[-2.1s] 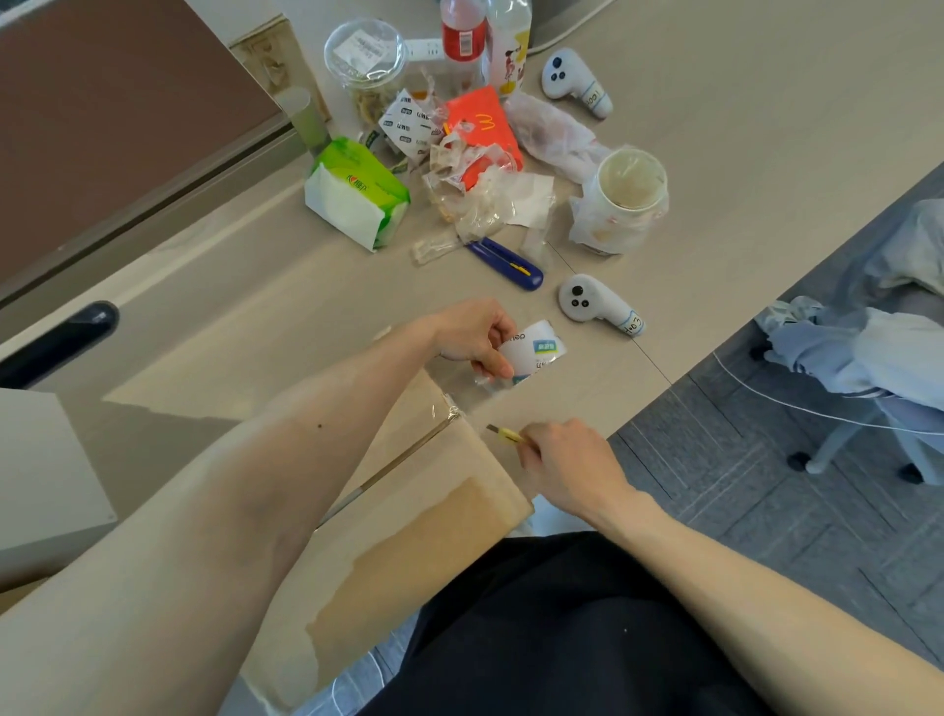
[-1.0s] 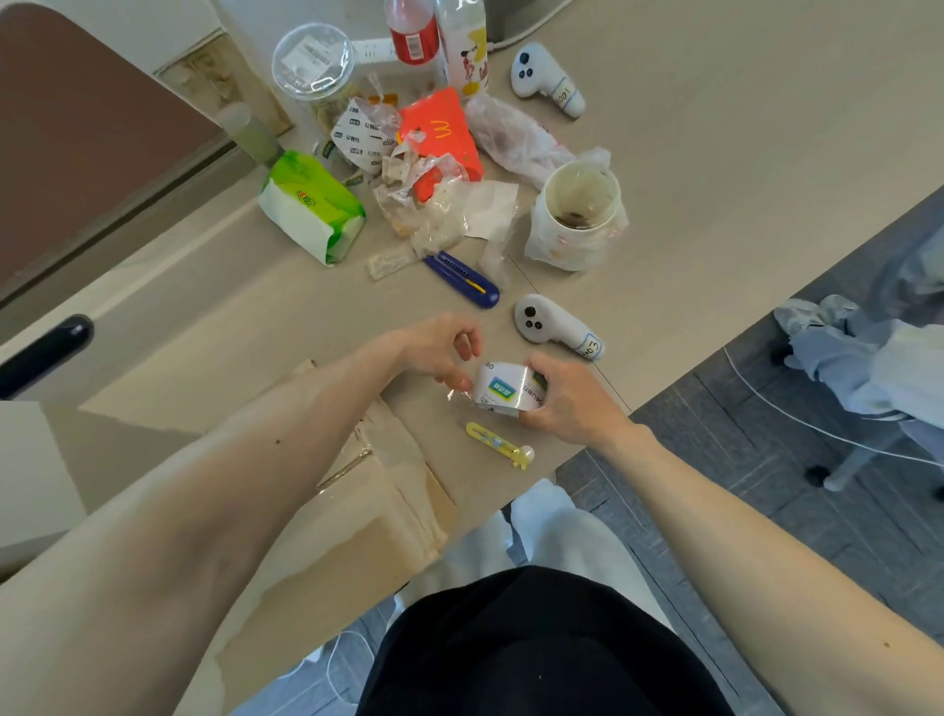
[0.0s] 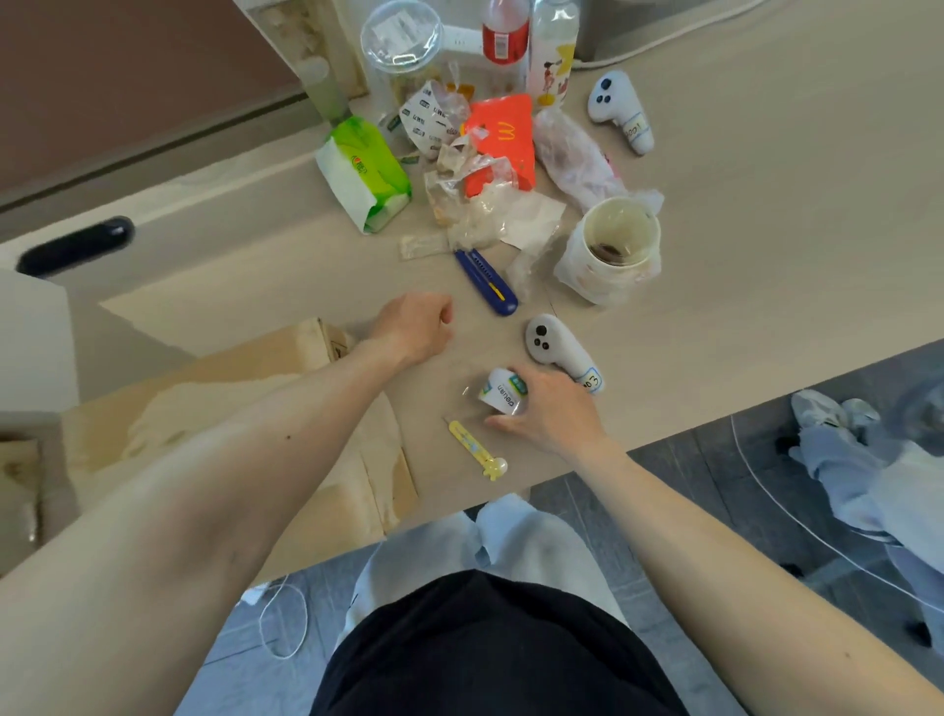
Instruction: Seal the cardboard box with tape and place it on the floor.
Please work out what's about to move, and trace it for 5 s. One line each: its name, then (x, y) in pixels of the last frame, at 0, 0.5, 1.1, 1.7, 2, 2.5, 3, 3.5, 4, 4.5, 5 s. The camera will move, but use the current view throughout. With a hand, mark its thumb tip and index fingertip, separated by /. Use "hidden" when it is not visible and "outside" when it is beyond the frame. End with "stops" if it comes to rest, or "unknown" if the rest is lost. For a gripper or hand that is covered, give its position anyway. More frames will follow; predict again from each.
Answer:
roll of clear tape: (504, 391) (524, 388) (524, 388) (524, 388) (524, 388) (524, 388) hidden hidden hidden hidden hidden
brown cardboard box: (236, 458) (236, 458) (199, 488) (206, 490) (196, 517) outside outside outside outside outside outside
left hand: (444, 333)/(445, 326) (249, 352)/(247, 340) (131, 481)/(121, 433) (119, 481)/(87, 440) (146, 528)/(73, 479) outside outside outside outside outside outside
right hand: (484, 417)/(506, 377) (330, 385)/(323, 347) (263, 452)/(273, 391) (290, 429)/(310, 366) (267, 468)/(290, 383) (104, 611)/(78, 524) outside outside outside outside outside

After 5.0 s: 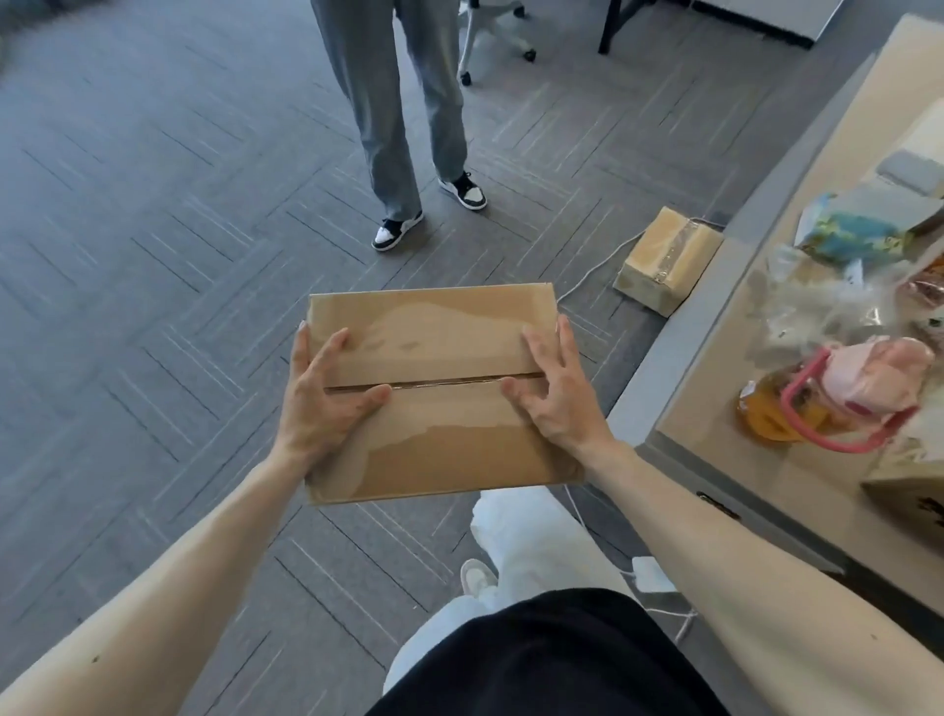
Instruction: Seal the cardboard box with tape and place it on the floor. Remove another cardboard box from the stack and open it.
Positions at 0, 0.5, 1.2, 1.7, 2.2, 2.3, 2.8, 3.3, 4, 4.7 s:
brown cardboard box: (440, 390) (527, 267) (598, 260) (605, 304) (601, 322) (600, 325) (599, 325) (599, 325) (599, 325) hidden
left hand: (391, 389)/(347, 328) (504, 222)/(487, 179) (589, 217)/(589, 192) (596, 276)/(597, 255) (590, 299)/(593, 279) (589, 302)/(592, 282) (598, 252)/(599, 248) (670, 153)/(670, 159) (908, 355)/(904, 357) unknown
right hand: (501, 378)/(524, 326) (586, 243)/(612, 220) (636, 243)/(661, 236) (633, 298)/(652, 291) (627, 318)/(645, 311) (626, 321)/(645, 313) (638, 273)/(649, 269) (705, 175)/(695, 185) outside/(906, 527) unknown

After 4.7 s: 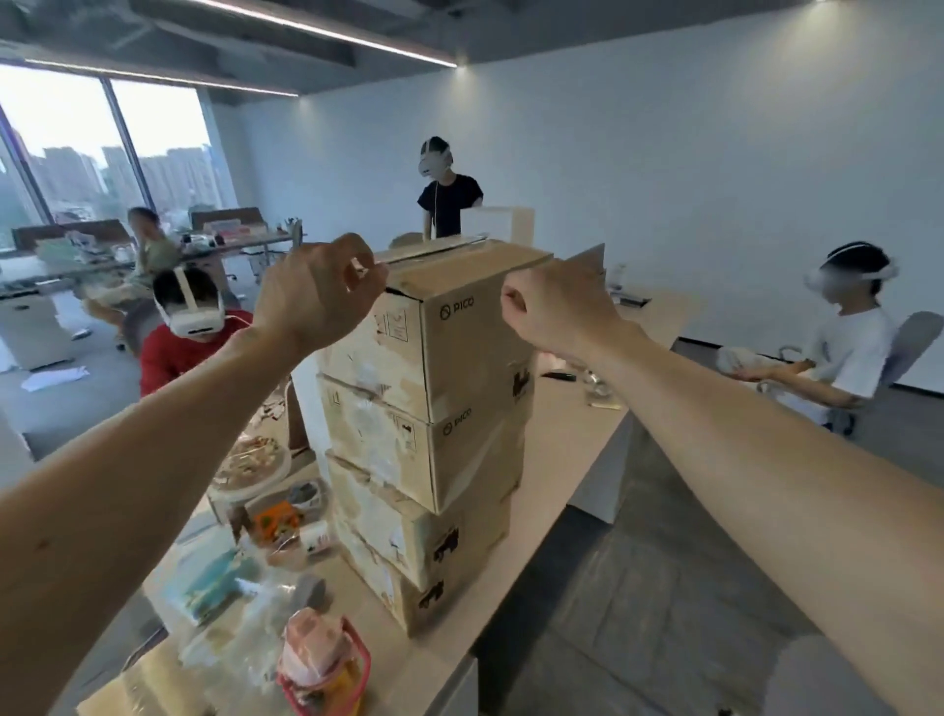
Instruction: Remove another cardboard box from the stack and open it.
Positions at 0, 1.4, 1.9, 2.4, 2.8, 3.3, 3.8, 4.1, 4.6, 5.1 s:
brown PICO cardboard box: (435, 325) (527, 275) (590, 275) (555, 363) (534, 417) (530, 429) (531, 432) (529, 434) (534, 424) (541, 443)
left hand: (382, 261)/(369, 264) (528, 221)/(489, 202) (600, 240)/(571, 225) (570, 329)/(544, 321) (539, 386)/(516, 381) (536, 399)/(516, 396) (525, 394)/(503, 386) (524, 397)/(502, 387) (535, 390)/(502, 386) (515, 382)/(504, 378)
right hand: (512, 292)/(520, 315) (572, 224)/(563, 224) (630, 238)/(623, 237) (592, 321)/(584, 312) (562, 372)/(553, 365) (556, 381)/(547, 374) (555, 389)/(543, 386) (555, 393)/(543, 389) (565, 361)/(573, 362) (581, 392)/(564, 381)

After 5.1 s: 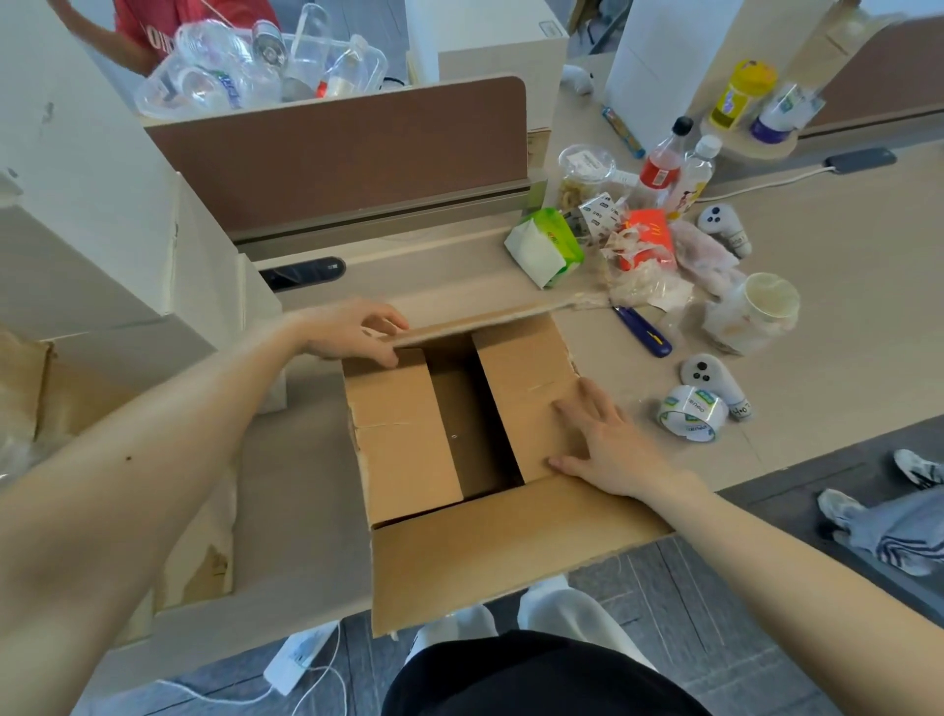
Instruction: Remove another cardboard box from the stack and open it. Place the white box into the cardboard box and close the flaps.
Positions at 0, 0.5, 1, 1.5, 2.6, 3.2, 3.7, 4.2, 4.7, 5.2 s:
brown PICO cardboard box: (472, 443) (471, 430) (468, 420) (473, 415) (464, 420) (417, 315) stops
white box: (66, 126) (66, 126) (66, 126) (66, 126) (66, 126) (66, 126) outside outside outside outside
left hand: (398, 365)/(407, 331) (390, 300)/(356, 268) (443, 369)/(442, 375) (467, 410)/(440, 426) (361, 410)/(348, 368) outside outside outside outside outside
right hand: (549, 461)/(555, 399) (548, 451)/(552, 398) (509, 432)/(486, 407) (513, 423)/(515, 418) (553, 374)/(535, 330) outside outside outside outside outside

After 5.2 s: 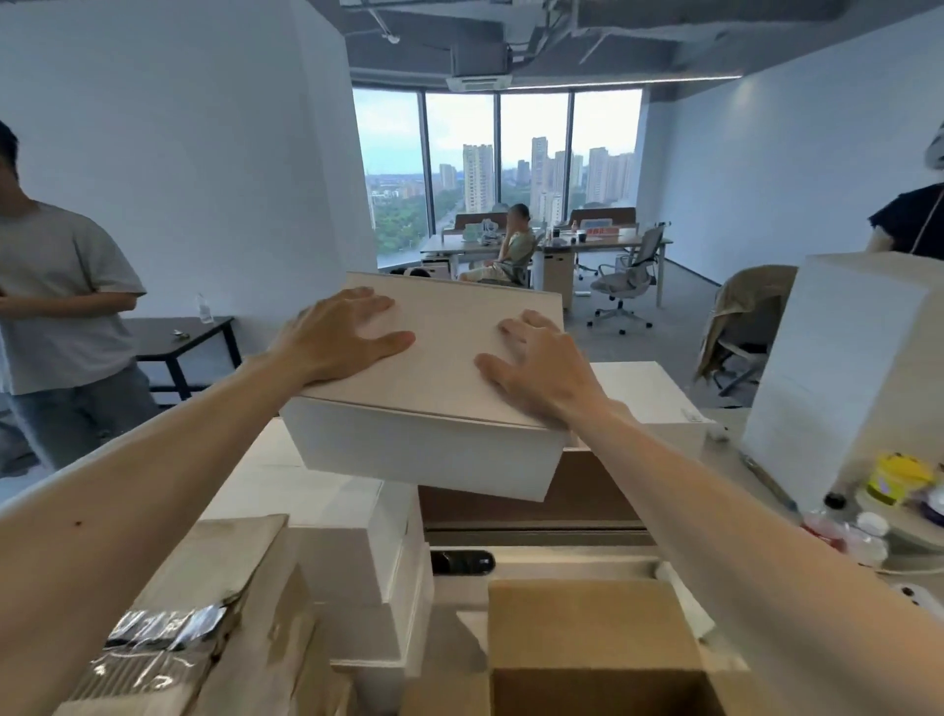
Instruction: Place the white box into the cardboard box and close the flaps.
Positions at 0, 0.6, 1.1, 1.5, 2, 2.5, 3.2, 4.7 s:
brown PICO cardboard box: (590, 657) (590, 657) (590, 657) (590, 657) (590, 657) (590, 657) outside outside
white box: (431, 376) (622, 520) (625, 671) outside outside outside stops
left hand: (413, 333)/(392, 298) (638, 506)/(575, 454) (633, 669)/(567, 596) outside/(566, 665) outside/(556, 707) outside outside/(454, 710) outside/(530, 708)
right hand: (479, 354)/(502, 321) (720, 529)/(719, 477) (719, 689)/(714, 616) outside/(711, 683) outside outside outside outside

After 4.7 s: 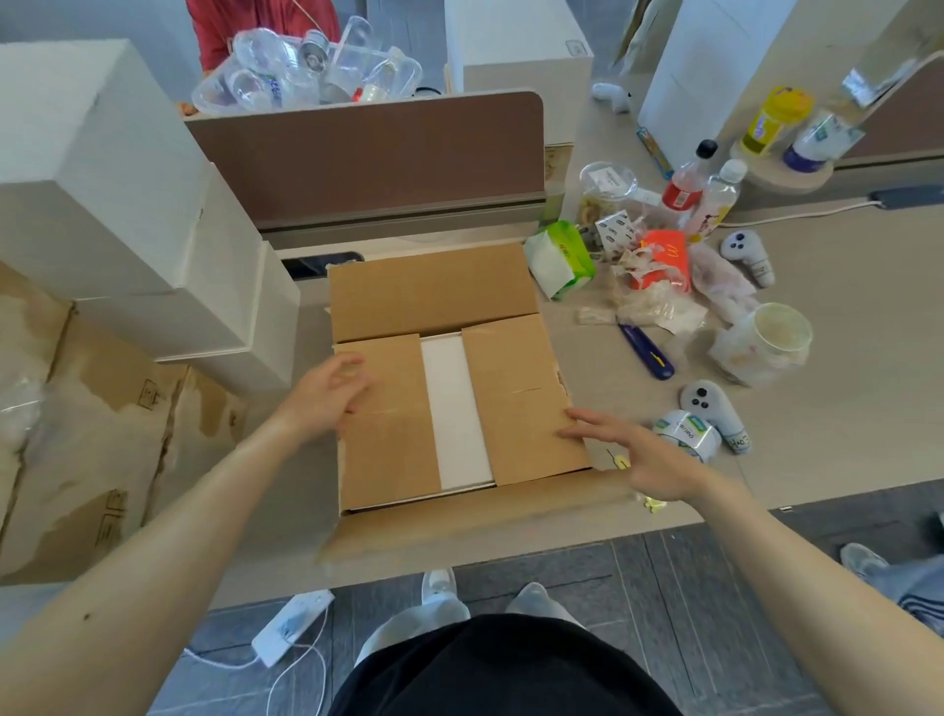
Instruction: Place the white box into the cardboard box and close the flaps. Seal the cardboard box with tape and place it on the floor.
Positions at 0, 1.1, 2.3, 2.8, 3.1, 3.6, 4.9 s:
roll of clear tape: (686, 437) (686, 437) (697, 434) (697, 439) (697, 438) (687, 376) (391, 400)
left hand: (368, 371)/(368, 360) (381, 350)/(378, 356) (536, 382)/(517, 352) (537, 381)/(516, 351) (538, 381)/(516, 350) (564, 319)/(570, 335) (319, 407)/(323, 418)
right hand: (589, 480)/(559, 434) (562, 415)/(560, 410) (660, 408)/(677, 419) (659, 420)/(668, 425) (658, 416)/(667, 423) (642, 356)/(624, 370) (377, 396)/(431, 398)

